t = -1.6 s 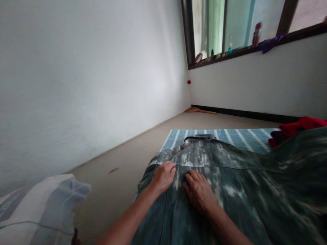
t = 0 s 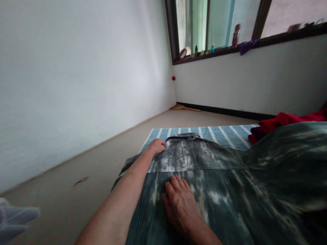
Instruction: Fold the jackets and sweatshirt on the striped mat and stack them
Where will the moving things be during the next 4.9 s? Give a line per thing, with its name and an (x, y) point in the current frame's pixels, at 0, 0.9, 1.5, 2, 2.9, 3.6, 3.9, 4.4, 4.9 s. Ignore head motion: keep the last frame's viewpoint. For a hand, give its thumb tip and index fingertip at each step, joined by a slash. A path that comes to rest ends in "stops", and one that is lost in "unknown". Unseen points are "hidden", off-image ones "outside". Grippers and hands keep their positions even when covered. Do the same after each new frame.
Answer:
left hand: (167, 147)/(166, 145) (168, 143)/(165, 143) (158, 147)/(154, 151) (157, 147)/(153, 148) (147, 151)/(141, 153) (137, 152)/(132, 156) (139, 154)/(133, 157) (159, 160)/(158, 153) (162, 161)/(160, 155)

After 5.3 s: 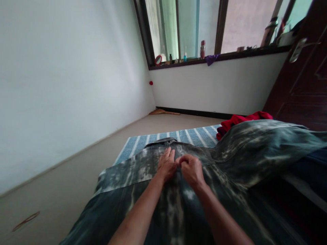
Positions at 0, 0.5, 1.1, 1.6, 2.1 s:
left hand: (179, 158)/(173, 151) (184, 162)/(178, 156) stops
right hand: (184, 161)/(176, 163) (200, 148)/(205, 149) (201, 146)/(204, 144) (185, 168)/(187, 159) (198, 163)/(199, 159)

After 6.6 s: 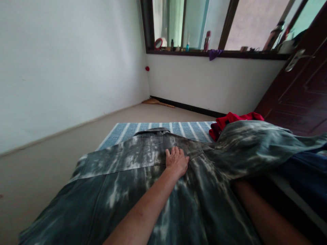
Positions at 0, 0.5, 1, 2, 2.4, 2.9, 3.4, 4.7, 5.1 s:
grey-green tie-dye denim jacket: hidden hidden (163, 188) (163, 201) (163, 191) (163, 194) (166, 207) (170, 240) outside
left hand: (188, 157)/(183, 151) (200, 158)/(192, 150) (209, 163)/(201, 153) (139, 169)/(128, 163) (136, 162)/(127, 157) (138, 152)/(132, 144) (142, 175)/(138, 164) outside/(118, 226) outside

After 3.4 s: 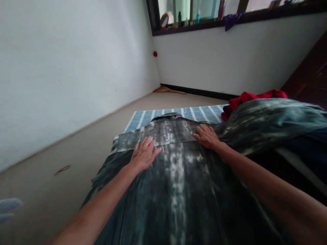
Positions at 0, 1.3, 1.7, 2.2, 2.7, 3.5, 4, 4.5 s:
grey-green tie-dye denim jacket: (179, 174) (183, 191) (179, 197) (181, 198) (181, 198) (183, 212) (181, 219) (181, 215)
left hand: (158, 149)/(154, 142) (151, 200)/(145, 181) (149, 226)/(142, 201) (147, 244)/(141, 211) (147, 244)/(139, 211) outside outside outside
right hand: (193, 136)/(197, 129) (235, 212)/(234, 187) (221, 199)/(221, 177) (226, 199)/(227, 178) (227, 200)/(228, 178) outside outside outside

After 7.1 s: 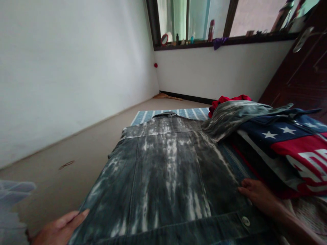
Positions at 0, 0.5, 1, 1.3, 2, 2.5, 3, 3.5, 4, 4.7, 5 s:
grey-green tie-dye denim jacket: (171, 167) (171, 167) (170, 166) (171, 160) stops
right hand: (238, 189)/(243, 193) (215, 198)/(211, 178) (202, 190)/(203, 170) (190, 168)/(196, 154) (191, 170)/(196, 157) stops

